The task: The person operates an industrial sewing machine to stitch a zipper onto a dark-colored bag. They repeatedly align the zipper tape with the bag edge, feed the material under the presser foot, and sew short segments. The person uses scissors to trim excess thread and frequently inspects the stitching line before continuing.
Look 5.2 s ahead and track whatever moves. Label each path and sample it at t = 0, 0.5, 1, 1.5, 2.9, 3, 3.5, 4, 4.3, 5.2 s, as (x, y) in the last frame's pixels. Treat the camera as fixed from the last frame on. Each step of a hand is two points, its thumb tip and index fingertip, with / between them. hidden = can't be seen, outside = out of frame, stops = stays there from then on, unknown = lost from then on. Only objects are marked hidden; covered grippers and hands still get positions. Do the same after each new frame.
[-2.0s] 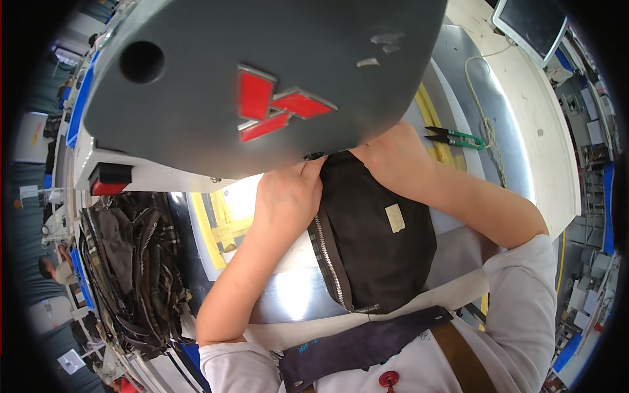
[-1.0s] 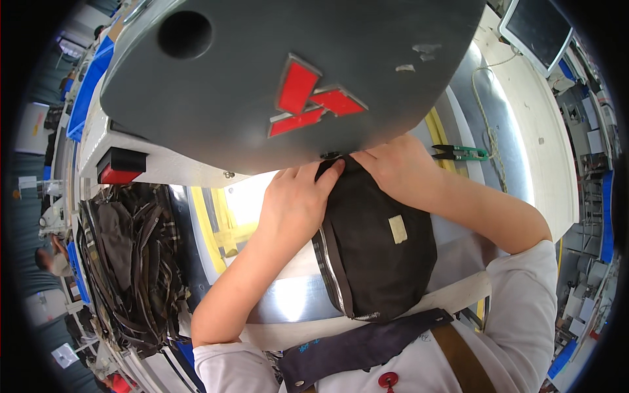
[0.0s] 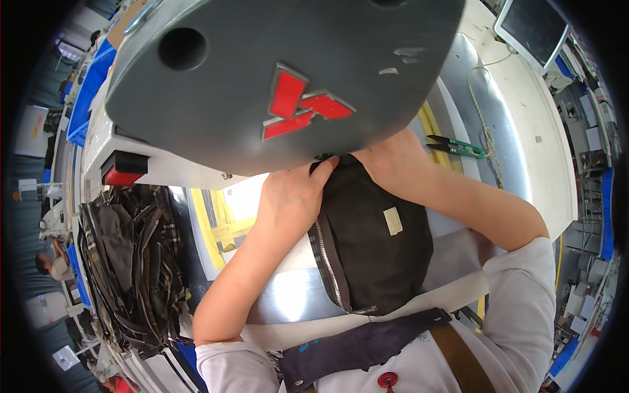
dark zippered bag with a cream label: (371, 240) (382, 275) (380, 285) (381, 282) (388, 310) (391, 308) (499, 212) (550, 155) stops
green thread snips with black blades: (455, 146) (455, 146) (462, 144) (372, 189) (413, 207) (413, 207) (413, 207) (401, 206) (407, 223) (361, 253)
left hand: (310, 180)/(335, 156) (344, 221)/(344, 198) (347, 242)/(347, 230) (345, 243)/(351, 234) (345, 259)/(350, 268) (346, 255)/(358, 256) (354, 251)/(357, 227) (360, 256)/(374, 249) (326, 274)/(315, 248) (337, 254)/(331, 239)
right hand: (363, 155)/(353, 141) (380, 216)/(365, 207) (465, 155)/(464, 140) (377, 201)/(381, 193) (396, 276)/(388, 278) (397, 280)/(393, 278) (531, 200)/(525, 182) (419, 205)/(414, 190) (419, 219)/(417, 207) (392, 246)/(392, 236)

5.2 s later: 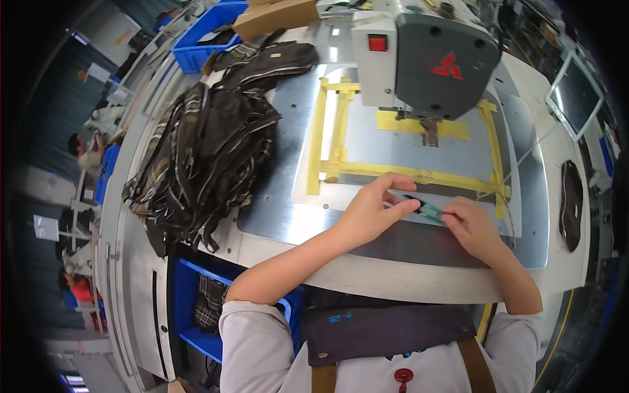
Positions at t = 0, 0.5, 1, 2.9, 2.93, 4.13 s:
dark zippered bag with a cream label: hidden (165, 148) (214, 123) (405, 239) (405, 240) (400, 241)
green thread snips with black blades: (425, 208) (498, 178) (503, 183) stops
left hand: (408, 202)/(406, 190) (134, 171)/(131, 162) (183, 166)/(185, 161) (414, 170)/(414, 162) (411, 170)/(412, 163) (414, 178)/(418, 172)
right hand: (444, 220)/(444, 215) (511, 194)/(513, 187) (461, 203)/(463, 186) (423, 175)/(423, 168) (422, 175)/(423, 169) (425, 175)/(427, 175)

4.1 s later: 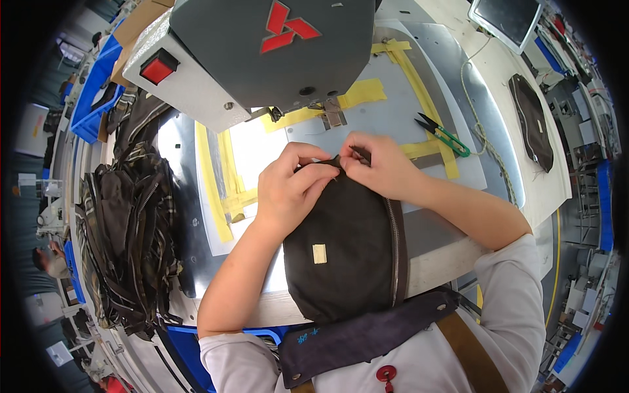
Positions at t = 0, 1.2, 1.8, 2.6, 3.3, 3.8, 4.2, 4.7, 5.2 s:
right hand: (341, 167)/(344, 163) (351, 172)/(338, 164) (336, 154)/(341, 161) (348, 152)/(346, 144) (340, 162)/(341, 160) (343, 169)/(343, 165) (341, 164)/(340, 161) (335, 171)/(337, 165) (342, 164)/(348, 164)

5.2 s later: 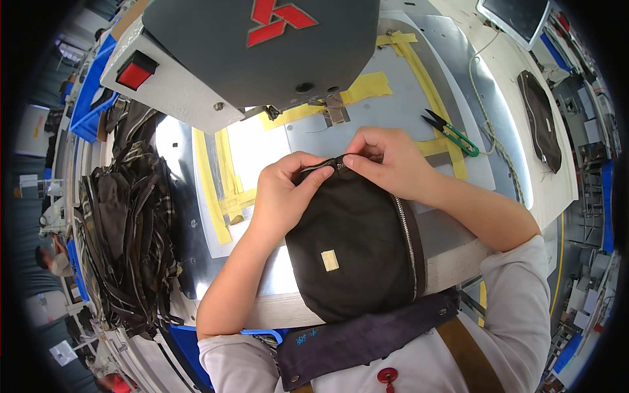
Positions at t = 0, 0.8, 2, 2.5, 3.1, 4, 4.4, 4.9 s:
dark zippered bag with a cream label: (356, 242) (360, 243) (364, 223) (364, 211) (354, 208) stops
left hand: (327, 171)/(322, 166) (330, 168)/(324, 165) (326, 140)/(318, 137) (324, 133)/(316, 130) (323, 120)/(317, 109) (329, 152)/(324, 130) (331, 158)/(326, 129) (332, 156)/(326, 128)
right hand: (345, 163)/(352, 163) (339, 166)/(345, 158) (351, 133)/(354, 128) (350, 120)/(349, 112) (353, 126)/(341, 120) (349, 125)/(339, 119) (350, 116)/(350, 109) (356, 120)/(356, 110)

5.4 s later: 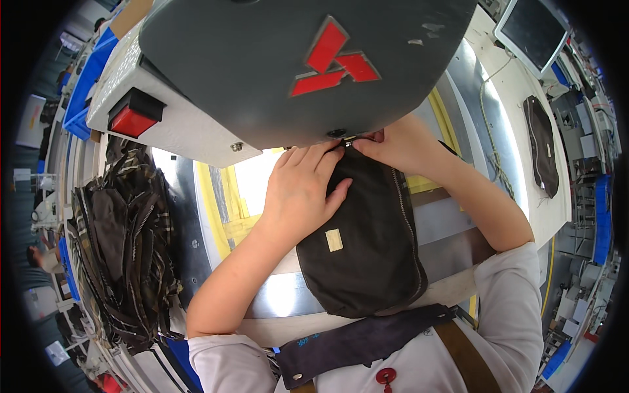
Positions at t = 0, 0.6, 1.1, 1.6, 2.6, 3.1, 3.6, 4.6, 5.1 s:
left hand: (341, 181)/(338, 154) (339, 180)/(337, 154) (337, 181)/(335, 155) (338, 182)/(338, 154) (335, 184)/(336, 150) (332, 182)/(333, 149) (330, 174)/(328, 143) (337, 180)/(335, 152) (336, 179)/(334, 153)
right hand: (361, 145)/(361, 133) (362, 138)/(360, 127) (362, 139)/(358, 134) (366, 148)/(358, 143) (369, 161)/(356, 144) (366, 157)/(354, 140) (366, 151)/(355, 136) (370, 159)/(356, 142) (371, 160)/(357, 142)

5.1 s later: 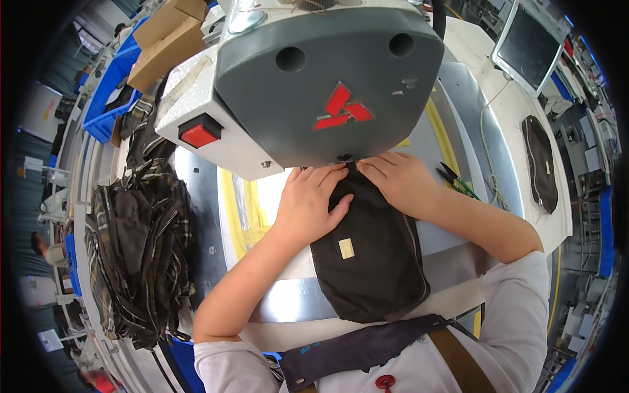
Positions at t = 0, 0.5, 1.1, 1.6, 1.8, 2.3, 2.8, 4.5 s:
dark zippered bag with a cream label: (370, 248) (367, 244) (366, 239) (346, 251) (349, 288) (344, 294) (342, 296) (360, 286)
green thread snips with black blades: (459, 183) (459, 183) (459, 183) (459, 183) (459, 183) (422, 198) (371, 201) (450, 172)
left hand: (345, 198)/(344, 174) (344, 194)/(342, 171) (343, 185)/(339, 165) (332, 178)/(314, 167) (341, 239)/(344, 220) (346, 255)/(352, 234) (344, 256)/(355, 240) (364, 246)/(360, 214)
right hand: (376, 182)/(365, 165) (375, 179)/(364, 162) (372, 173)/(361, 159) (362, 184)/(356, 170) (374, 247)/(368, 233) (420, 199)/(423, 186) (370, 208)/(377, 196) (377, 252)/(365, 229)

